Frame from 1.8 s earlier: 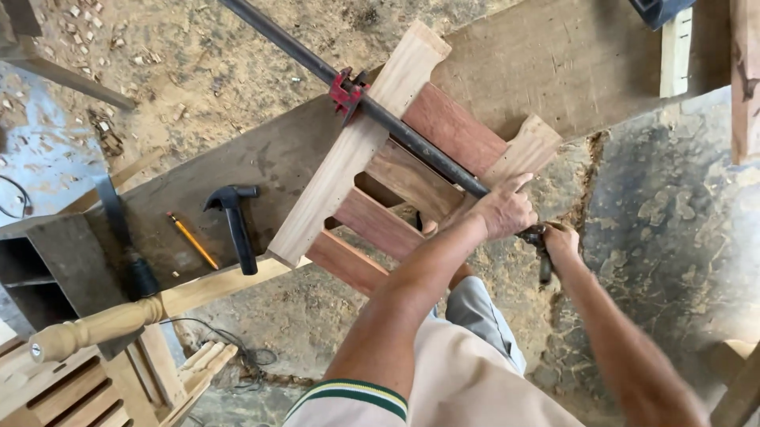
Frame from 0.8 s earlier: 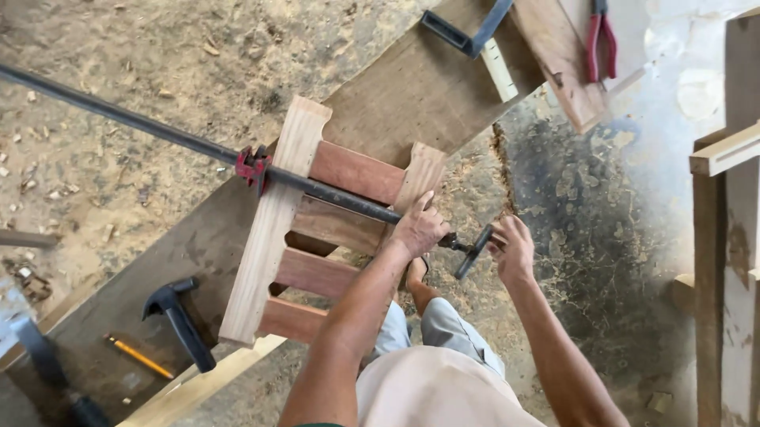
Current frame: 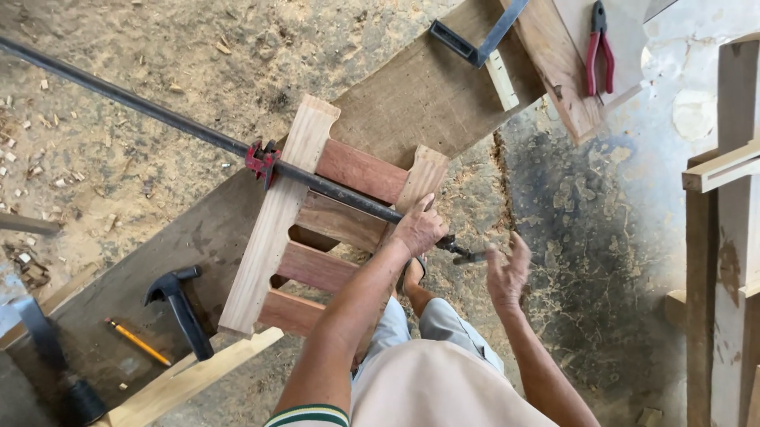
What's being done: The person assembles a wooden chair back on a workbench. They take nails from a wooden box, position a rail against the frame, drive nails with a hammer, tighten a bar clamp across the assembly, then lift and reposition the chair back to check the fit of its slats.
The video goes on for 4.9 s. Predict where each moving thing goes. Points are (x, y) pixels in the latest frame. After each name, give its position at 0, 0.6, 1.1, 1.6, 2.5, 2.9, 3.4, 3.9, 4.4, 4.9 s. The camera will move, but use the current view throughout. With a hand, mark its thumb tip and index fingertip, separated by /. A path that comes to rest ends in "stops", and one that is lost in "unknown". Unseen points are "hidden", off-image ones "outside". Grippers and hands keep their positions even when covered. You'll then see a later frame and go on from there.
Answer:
slatted wooden chair back: (334, 223) (340, 232) (327, 246) (327, 246) (327, 246) (323, 243) (305, 250) (281, 294) (173, 375) outside
long bar clamp with red jaw: (266, 161) (281, 170) (256, 148) (263, 174) (184, 165) outside outside outside stops
left hand: (437, 228)/(438, 231) (428, 240)/(435, 239) (369, 249)/(331, 205) (293, 177)/(307, 184) (395, 163)/(393, 151) (358, 301)/(371, 298) (331, 302)/(343, 280) (324, 332)/(320, 316) (220, 399)/(199, 406) outside
right hand: (487, 245)/(493, 248) (451, 270)/(465, 248) (405, 285)/(401, 255) (403, 291)/(396, 269) (462, 162)/(449, 157) (480, 121)/(474, 124) (474, 115)/(454, 132) (447, 198)/(443, 210) (402, 252)/(398, 245) (505, 363)/(486, 269)

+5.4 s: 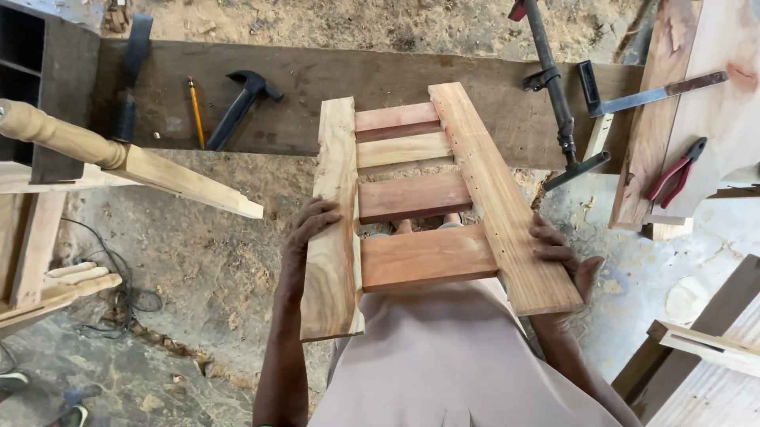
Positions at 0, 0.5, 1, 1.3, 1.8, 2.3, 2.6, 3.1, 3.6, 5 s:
slatted wooden chair back: (416, 190) (421, 189) (397, 179) (397, 176) (375, 164) (282, 68) (238, 15) outside (169, 34) (351, 80)
left hand: (326, 231)/(339, 217) (334, 230)/(335, 210) (307, 251)/(292, 227) (327, 224)/(293, 213) (322, 221)/(279, 204) (182, 98)/(163, 76) (148, 52)/(124, 25) (122, 51)/(84, 20) (150, 121)/(132, 113) (321, 64)/(308, 18)
right hand: (600, 262)/(534, 258) (612, 236)/(550, 245) (597, 189)/(540, 195) (597, 176)/(548, 165) (624, 162)/(587, 132) (394, 16)/outside outside outside outside (424, 47)/(414, 5)

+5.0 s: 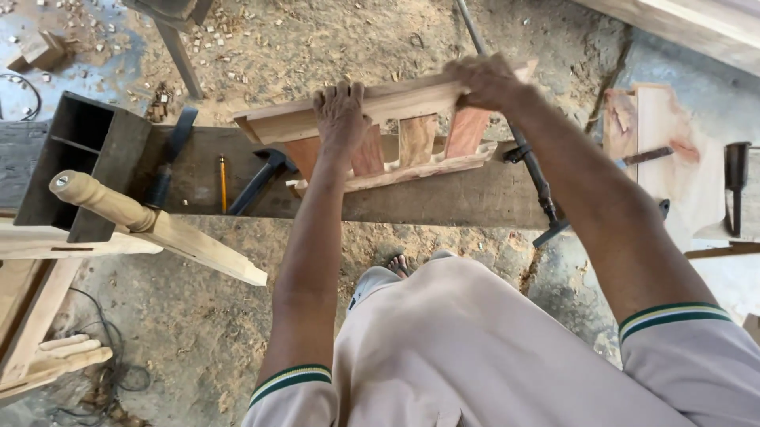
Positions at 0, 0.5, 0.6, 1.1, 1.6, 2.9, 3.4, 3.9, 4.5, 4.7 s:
slatted wooden chair back: (389, 136) (400, 133) (401, 139) (422, 196) (414, 232) (414, 256) (381, 218) (369, 185) (381, 175) (373, 183)
left hand: (367, 122)/(361, 87) (378, 122)/(371, 89) (385, 140)/(378, 111) (420, 252)/(405, 225) (401, 303)/(389, 271) (379, 272)/(373, 265) (367, 241)/(347, 243) (349, 153)/(341, 176) (381, 137)/(368, 128) (405, 167)/(393, 157)
right hand: (453, 110)/(445, 79) (475, 115)/(485, 73) (485, 129)/(497, 95) (530, 226)/(524, 193) (523, 267)/(512, 237) (491, 257)/(495, 233) (505, 254)/(498, 213) (493, 182)/(503, 173) (455, 143)/(457, 144) (456, 152)/(461, 149)

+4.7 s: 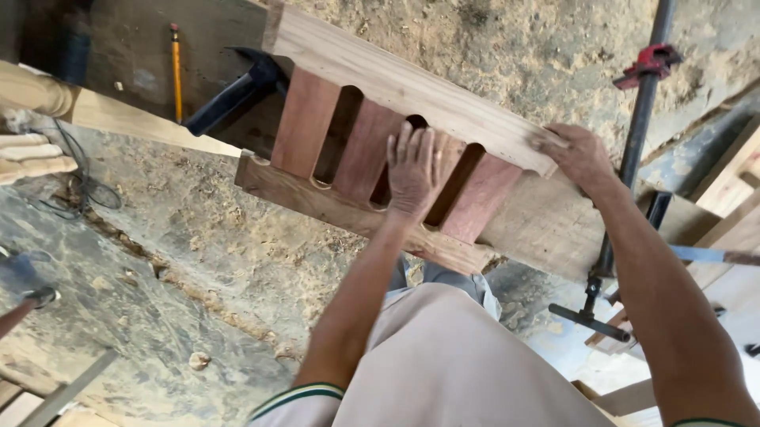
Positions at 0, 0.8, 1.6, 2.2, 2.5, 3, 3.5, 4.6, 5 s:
slatted wooden chair back: (392, 148) (403, 157) (423, 159) (429, 161) (427, 157) (428, 157) (429, 157) (429, 160) (434, 153)
black claw hammer: (241, 90) (241, 90) (493, 177) (494, 187) (507, 217) (497, 193) (496, 204) (527, 221) (490, 185)
left hand: (443, 150)/(433, 127) (453, 159)/(440, 136) (457, 165)/(451, 149) (458, 164)/(453, 147) (459, 164)/(453, 146) (459, 164)/(453, 145) (457, 164)/(453, 147) (474, 155)/(466, 131) (477, 158)/(467, 135)
right hand: (533, 145)/(547, 130) (350, 145)/(354, 111) (474, 201)/(485, 168) (494, 211)/(503, 191) (497, 222)/(504, 215) (493, 218)/(497, 201) (493, 233)/(505, 216) (522, 236)/(541, 213) (491, 208)/(507, 176)

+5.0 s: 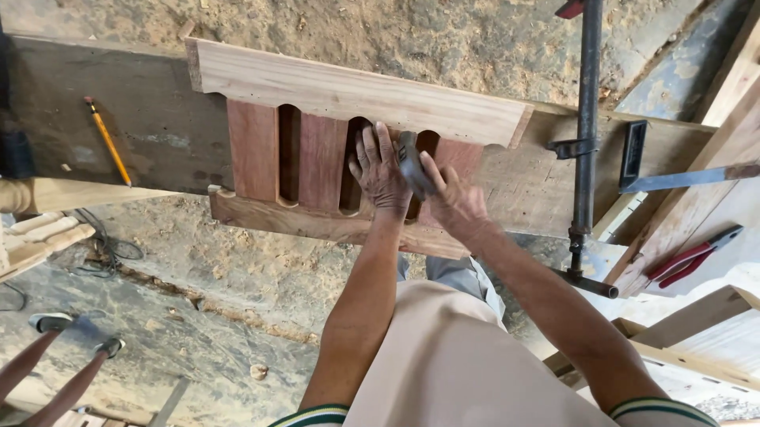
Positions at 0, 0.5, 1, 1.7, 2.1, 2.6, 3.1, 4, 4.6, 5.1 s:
slatted wooden chair back: (353, 154) (353, 159) (349, 155) (336, 164) (304, 150) (293, 152) (294, 155) (277, 157) (314, 158) (269, 217)
black claw hammer: (417, 170) (477, 186) (476, 178) (458, 186) (285, 152) (255, 149) (198, 129) (425, 202) (464, 196) (464, 196)
left hand: (398, 147)/(378, 128) (397, 144)/(375, 125) (446, 156)/(425, 135) (391, 158)/(375, 141) (278, 133)/(252, 122) (279, 132)/(254, 122) (201, 112)/(178, 106) (227, 105)/(205, 83) (273, 101)/(236, 92) (216, 296)/(163, 257)
right hand: (428, 191)/(428, 157) (466, 199)/(472, 184) (473, 195)/(487, 169) (455, 200)/(465, 180) (319, 168)/(326, 143) (300, 158)/(293, 134) (248, 143)/(256, 130) (439, 216)/(453, 191) (449, 221)/(435, 214) (472, 203)/(432, 184)

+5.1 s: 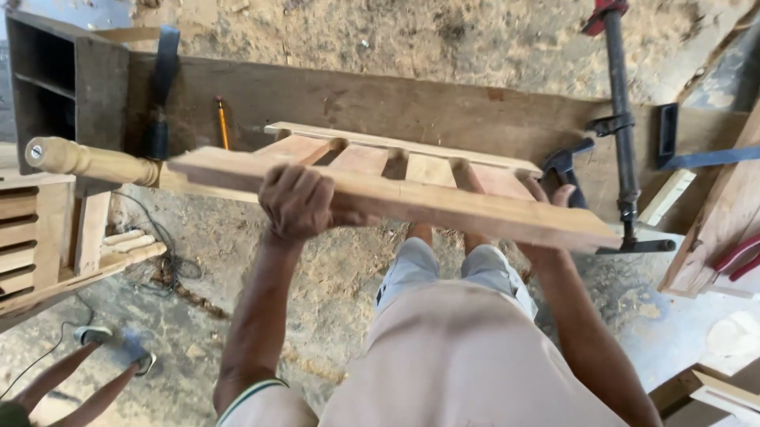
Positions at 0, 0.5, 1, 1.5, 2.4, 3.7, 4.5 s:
slatted wooden chair back: (394, 180) (393, 224) (398, 213) (404, 206) (281, 114) (382, 139) (381, 136)
black claw hammer: (568, 172) (568, 172) (568, 172) (568, 172) (568, 172) (548, 195) (489, 142)
left hand: (369, 223)/(326, 188) (374, 302)/(353, 277) (365, 253)/(350, 234) (384, 252)/(350, 222) (263, 185)/(264, 183) (457, 135)/(451, 128) (465, 134)/(454, 128)
right hand: (572, 188)/(525, 178) (539, 278)/(508, 254) (590, 227)/(542, 229) (607, 214)/(562, 214) (431, 173)/(454, 141) (531, 196)/(542, 188) (492, 160)/(496, 138)

